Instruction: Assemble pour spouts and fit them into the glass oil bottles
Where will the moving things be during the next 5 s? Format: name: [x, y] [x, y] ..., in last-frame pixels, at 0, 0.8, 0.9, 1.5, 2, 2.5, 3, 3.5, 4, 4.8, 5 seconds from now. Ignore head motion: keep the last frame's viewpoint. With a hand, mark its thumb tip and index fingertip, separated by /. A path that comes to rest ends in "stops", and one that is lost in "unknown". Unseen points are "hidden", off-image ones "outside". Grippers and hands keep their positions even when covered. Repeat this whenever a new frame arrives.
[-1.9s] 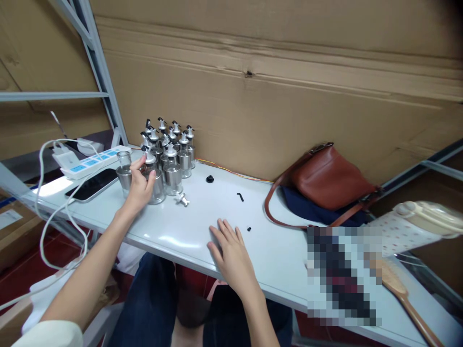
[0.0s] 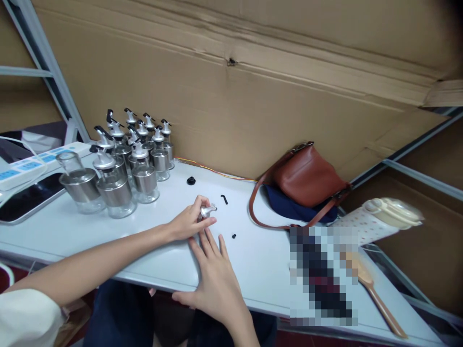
silver pour spout body: [206, 212] [204, 216] [204, 218] [206, 221] [210, 233] [210, 235] [209, 234] [211, 236] stops
small black spout tip: [234, 236] [234, 236] [234, 236] [234, 236] [235, 235] [228, 237] [220, 230] stops
left hand: [212, 219]/[208, 208] [206, 224]/[206, 215] [207, 227]/[206, 216] [211, 234]/[210, 223] [210, 246]/[213, 240] [209, 249]/[214, 241] [210, 249]/[213, 242] [211, 252]/[212, 246] [211, 254]/[212, 247] [209, 256]/[212, 247] [208, 258]/[212, 248]
right hand: [171, 300]/[189, 236] [169, 300]/[187, 236] [169, 299]/[187, 236] [201, 263]/[204, 256] [238, 241]/[234, 234] [227, 237]/[232, 239] [216, 234]/[219, 235] [222, 233]/[224, 232] [222, 236]/[221, 232] [220, 230]/[216, 229] [220, 229]/[215, 231]

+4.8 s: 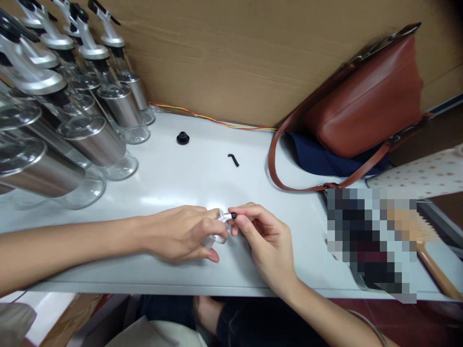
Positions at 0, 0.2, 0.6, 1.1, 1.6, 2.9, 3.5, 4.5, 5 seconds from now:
silver pour spout body: [220, 227] [220, 227] [220, 226] [228, 223] [229, 223] [240, 215] [233, 203] [220, 226] [225, 220]
black ribbed stopper: [183, 138] [183, 138] [183, 138] [183, 138] [182, 144] [212, 211] [210, 203] [208, 218] [213, 221]
left hand: [219, 255]/[224, 243] [219, 257]/[223, 243] [223, 252]/[225, 243] [214, 225]/[215, 193] [187, 149]/[189, 131] [212, 221]/[209, 210] [212, 213]/[202, 201] [211, 208]/[208, 217] [207, 229]/[209, 223]
right hand: [234, 215]/[227, 214] [233, 215]/[225, 217] [234, 214]/[228, 223] [239, 209]/[234, 216] [243, 207]/[238, 214] [248, 206]/[244, 203] [242, 208]/[245, 207] [233, 231]/[220, 237] [228, 214]/[228, 230]

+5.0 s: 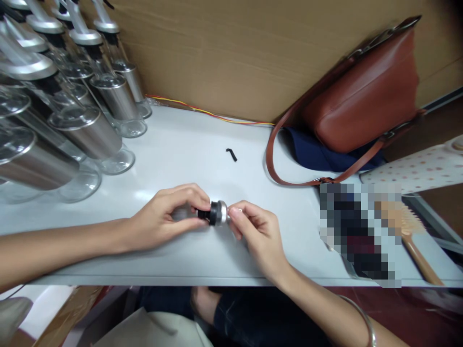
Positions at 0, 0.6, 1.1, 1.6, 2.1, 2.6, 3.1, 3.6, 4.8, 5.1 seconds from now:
silver pour spout body: [224, 213] [217, 214] [222, 226] [212, 219] [221, 219] [222, 223] [222, 225] [222, 202] [218, 222] [216, 229]
black ribbed stopper: [211, 214] [207, 208] [213, 234] [203, 214] [207, 211] [207, 217] [211, 224] [210, 199] [205, 222] [202, 226]
left hand: [205, 221]/[207, 216] [211, 205]/[203, 209] [203, 236]/[211, 239] [208, 204]/[197, 218] [206, 219]/[213, 209] [203, 221]/[215, 214] [199, 228]/[221, 230] [204, 206]/[214, 197] [208, 230]/[197, 231] [207, 235]/[196, 236]
right hand: [227, 207]/[226, 223] [221, 222]/[219, 221] [224, 211]/[224, 232] [223, 228]/[211, 237] [220, 227]/[223, 221] [218, 226]/[219, 224] [226, 216]/[227, 248] [231, 206]/[223, 211] [221, 220]/[218, 228] [221, 233]/[216, 236]

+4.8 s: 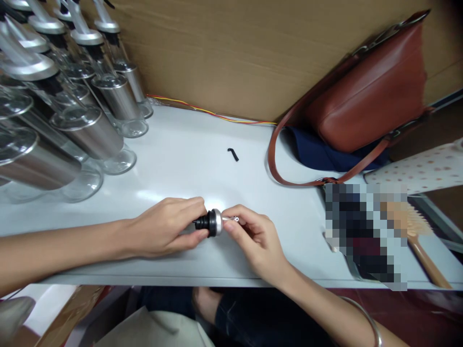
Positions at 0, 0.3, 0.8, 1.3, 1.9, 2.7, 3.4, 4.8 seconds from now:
silver pour spout body: [220, 223] [217, 230] [217, 236] [212, 248] [214, 238] [215, 233] [207, 212] [213, 210]
black ribbed stopper: [206, 223] [203, 227] [205, 233] [200, 246] [204, 237] [203, 232] [200, 218] [214, 218]
left hand: [210, 231]/[198, 231] [208, 236]/[197, 236] [209, 248]/[198, 240] [206, 262]/[188, 253] [212, 250]/[195, 243] [208, 236]/[189, 243] [204, 218]/[180, 225] [207, 222]/[210, 208]
right hand: [222, 220]/[219, 229] [222, 234]/[218, 237] [224, 238]/[217, 245] [220, 253]/[214, 256] [222, 236]/[215, 250] [221, 235]/[210, 236] [211, 234]/[211, 207] [216, 225]/[213, 206]

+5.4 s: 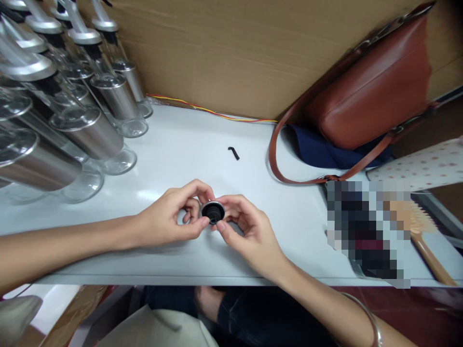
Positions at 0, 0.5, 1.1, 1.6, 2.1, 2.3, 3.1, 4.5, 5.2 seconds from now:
silver pour spout body: [213, 207] [211, 212] [209, 218] [213, 208] [212, 213] [211, 216] [214, 202] [209, 199] [220, 216]
black ribbed stopper: [213, 214] [211, 219] [209, 227] [213, 217] [212, 221] [211, 224] [211, 214] [207, 214] [216, 229]
black hooked spout lever: [234, 152] [234, 152] [234, 152] [234, 152] [234, 152] [234, 152] [234, 152] [226, 167] [228, 198]
left hand: [207, 222]/[212, 205] [203, 229]/[206, 217] [199, 234]/[202, 228] [207, 225]/[214, 208] [204, 229]/[214, 218] [203, 232]/[210, 224] [209, 217]/[212, 208] [209, 222]/[216, 205] [212, 235]/[225, 220]
right hand: [215, 224]/[215, 205] [213, 231]/[214, 212] [214, 240]/[214, 222] [216, 226]/[216, 208] [217, 234]/[218, 215] [216, 237]/[216, 218] [215, 220]/[219, 211] [238, 175]/[234, 180] [237, 210]/[237, 220]

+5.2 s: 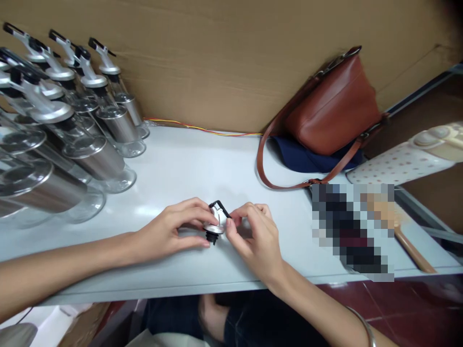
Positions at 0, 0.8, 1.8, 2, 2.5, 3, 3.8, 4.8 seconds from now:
silver pour spout body: [216, 224] [216, 224] [213, 227] [213, 228] [212, 226] [207, 236] [207, 243] [224, 234]
small black spout tip: hidden [217, 204] [213, 207] [212, 209] [210, 207] [208, 215] [211, 230] [208, 223]
black ribbed stopper: [213, 236] [210, 235] [209, 238] [208, 240] [209, 240] [205, 250] [202, 255] [237, 236]
black hooked spout lever: [221, 206] [224, 208] [217, 207] [217, 210] [216, 209] [212, 217] [214, 229] [213, 224]
left hand: [210, 242]/[221, 228] [208, 240]/[219, 228] [206, 241]/[213, 230] [207, 246]/[212, 232] [208, 249]/[212, 221] [206, 219]/[215, 214] [206, 232]/[219, 228] [205, 225]/[203, 226]
right hand: [231, 218]/[231, 226] [231, 217]/[232, 226] [206, 239]/[218, 225] [208, 238]/[219, 232] [211, 234]/[219, 231] [211, 245]/[212, 240] [204, 247]/[211, 236] [210, 238]/[219, 225]

